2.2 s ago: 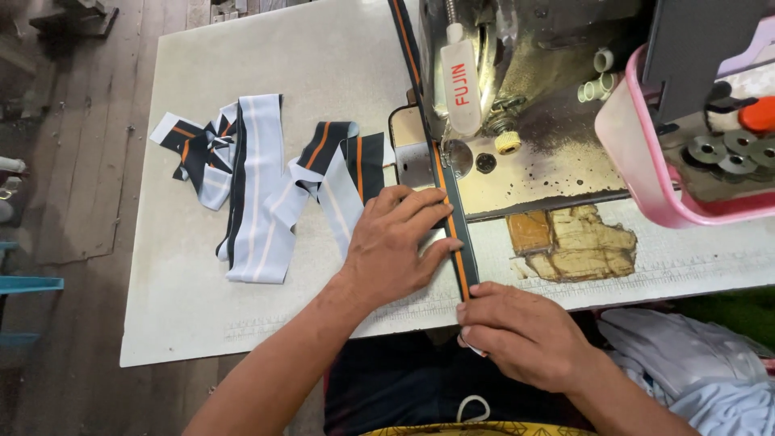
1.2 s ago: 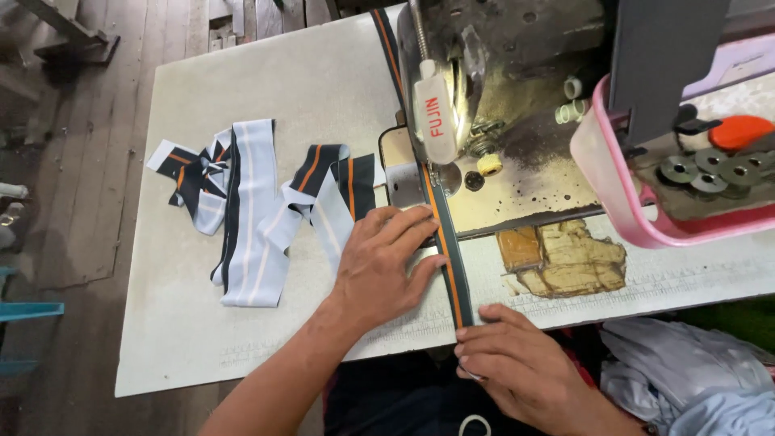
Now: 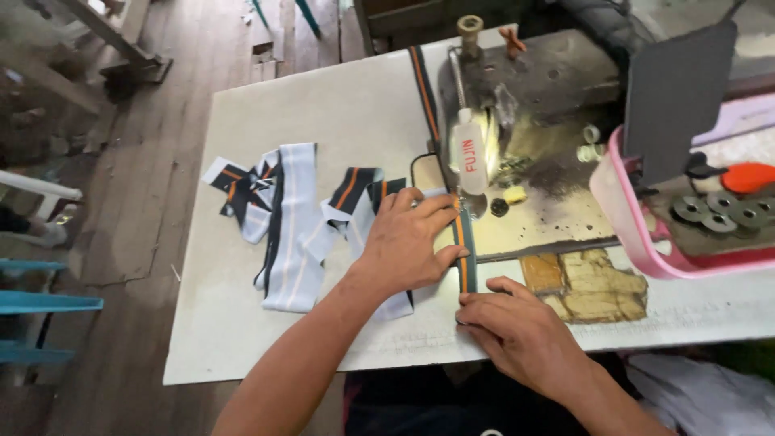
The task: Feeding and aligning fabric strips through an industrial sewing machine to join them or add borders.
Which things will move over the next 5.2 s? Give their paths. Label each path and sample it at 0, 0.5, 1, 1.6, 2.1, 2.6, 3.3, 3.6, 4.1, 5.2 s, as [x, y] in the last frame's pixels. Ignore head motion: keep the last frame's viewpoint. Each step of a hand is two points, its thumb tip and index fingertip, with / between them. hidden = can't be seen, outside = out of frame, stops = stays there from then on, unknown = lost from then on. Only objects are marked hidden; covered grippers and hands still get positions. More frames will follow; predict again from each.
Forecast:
black folded strip with orange stripe: [459, 212] [457, 208] [455, 203] [457, 209] [454, 213] [462, 234] [460, 228] [464, 226] [463, 224] [445, 174]
left hand: [464, 253]/[455, 212] [462, 239]/[457, 202] [460, 241]/[456, 203] [459, 240]/[457, 202] [452, 230]/[451, 201] [455, 303]/[463, 289] [448, 279]/[459, 264] [454, 277]/[467, 262] [449, 279]/[466, 260] [422, 218]/[455, 207]
right hand: [462, 328]/[463, 325] [475, 323]/[465, 317] [467, 348]/[458, 333] [483, 353]/[474, 317] [483, 362]/[481, 331] [481, 369]/[485, 335] [481, 367]/[484, 331] [482, 368]/[488, 338] [480, 369]/[482, 340] [477, 312]/[474, 279]

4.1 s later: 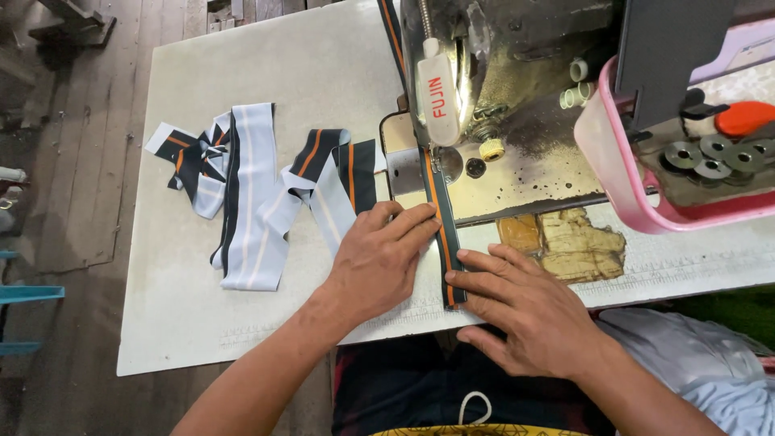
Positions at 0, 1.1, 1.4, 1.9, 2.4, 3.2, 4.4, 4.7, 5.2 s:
black folded strip with orange stripe: [434, 182] [414, 127] [410, 118] [408, 115] [408, 114] [409, 114] [404, 101] stops
left hand: [421, 242]/[439, 221] [392, 178]/[427, 165] [403, 194]/[428, 179] [411, 205]/[430, 196] [415, 219]/[432, 217] [426, 224]/[436, 207] [429, 227]/[433, 203] [426, 214]/[428, 201] [428, 212]/[429, 201]
right hand: [454, 333]/[455, 304] [450, 274]/[447, 240] [450, 266]/[441, 227] [452, 261]/[446, 225] [452, 256]/[447, 223] [457, 253]/[445, 220] [456, 238]/[443, 205] [454, 233]/[442, 204] [454, 229]/[442, 204]

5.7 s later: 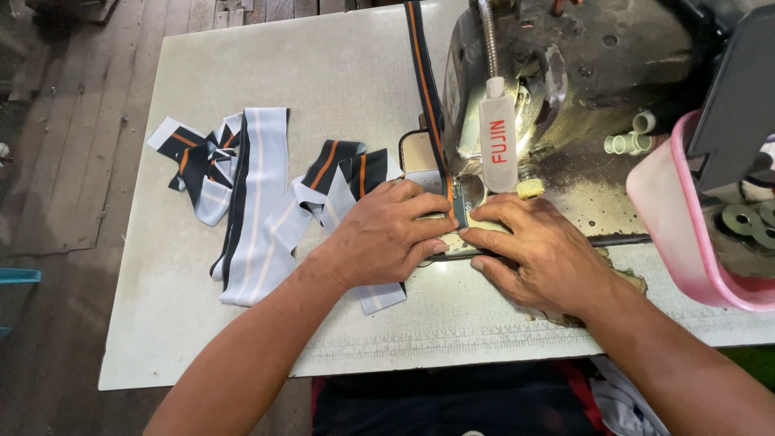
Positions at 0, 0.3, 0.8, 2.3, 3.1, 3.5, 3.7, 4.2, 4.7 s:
black folded strip with orange stripe: [431, 119] [431, 119] [432, 120] [436, 115] [427, 102] stops
black orange-striped strip with pale backing: [341, 191] [341, 191] [341, 191] [341, 191] [341, 191] [341, 191] [341, 191] [355, 230] [401, 327]
left hand: [445, 243]/[454, 227] [446, 243]/[453, 229] [449, 246]/[451, 231] [451, 261]/[457, 225] [446, 238]/[452, 208] [443, 232]/[448, 197] [435, 216]/[444, 186] [374, 308]/[376, 313] [432, 430]/[446, 421]
right hand: [473, 261]/[464, 233] [473, 260]/[464, 234] [474, 257]/[464, 233] [477, 265]/[468, 231] [478, 248]/[466, 208] [476, 266]/[464, 227] unknown

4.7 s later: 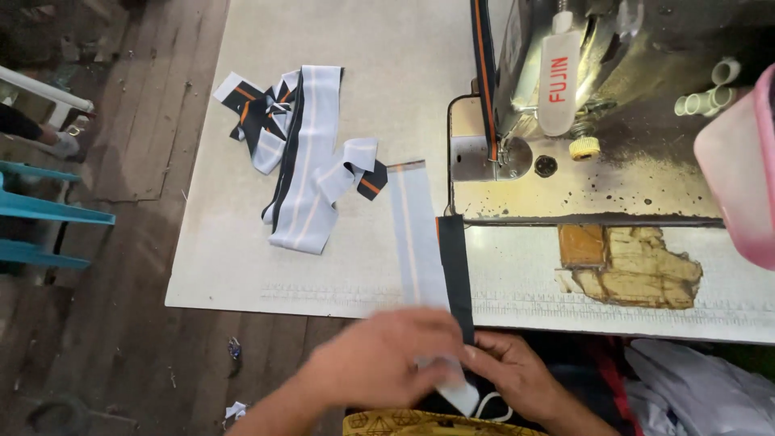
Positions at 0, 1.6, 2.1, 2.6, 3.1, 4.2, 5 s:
black orange-striped strip with pale backing: [432, 279] [482, 365] [483, 353] [502, 338] [500, 268] [496, 274] [493, 261]
left hand: [455, 367]/[469, 362] outside [499, 387]/[519, 345] [484, 312]/[487, 306] [472, 195]/[477, 199] [477, 193]/[493, 192] [468, 188]/[487, 187]
right hand: [462, 353]/[443, 352] [491, 376]/[501, 380] [499, 379]/[484, 366] [520, 364]/[522, 368] [521, 356]/[525, 346] [511, 364]/[517, 355] [511, 365]/[517, 348]

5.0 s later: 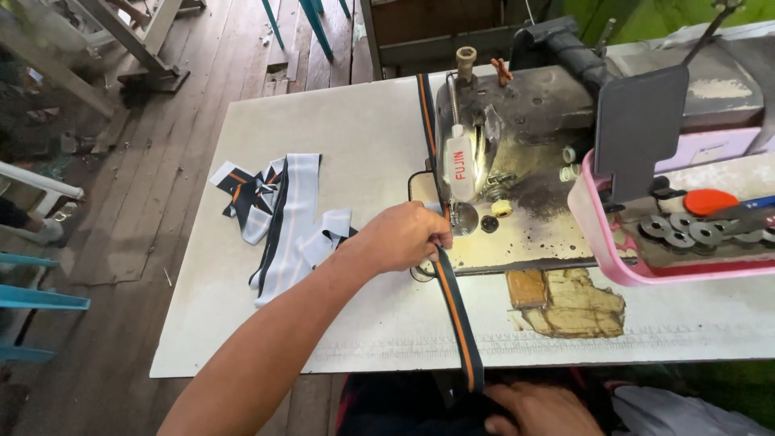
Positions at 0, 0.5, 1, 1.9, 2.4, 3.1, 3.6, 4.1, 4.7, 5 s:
left hand: [426, 252]/[442, 251] [440, 256]/[446, 245] [439, 250]/[449, 245] [437, 240]/[458, 236] [438, 239]/[459, 234] [444, 250]/[460, 231] [440, 249]/[453, 237] stops

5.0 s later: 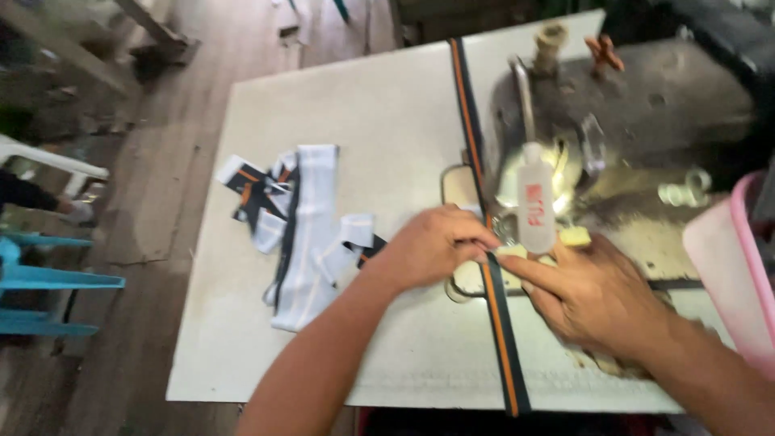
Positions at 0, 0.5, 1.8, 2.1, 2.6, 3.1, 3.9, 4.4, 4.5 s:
black orange-striped strip with pale backing: [501, 329] [508, 330] [509, 328] [510, 331] [513, 334] [513, 333] [512, 330] [514, 328] [515, 341]
left hand: [489, 254]/[500, 246] [489, 253]/[501, 245] [490, 250]/[493, 248] [489, 248]/[490, 248] [487, 270]/[486, 270] [480, 280]/[486, 284] [430, 240]/[479, 241] [478, 272]/[487, 276] [476, 276]/[485, 282]
right hand: [533, 278]/[503, 256] [540, 282]/[510, 263] [533, 282]/[512, 269] [518, 299]/[498, 277] [519, 302]/[502, 277] [523, 302]/[506, 275] [524, 306]/[504, 265] stops

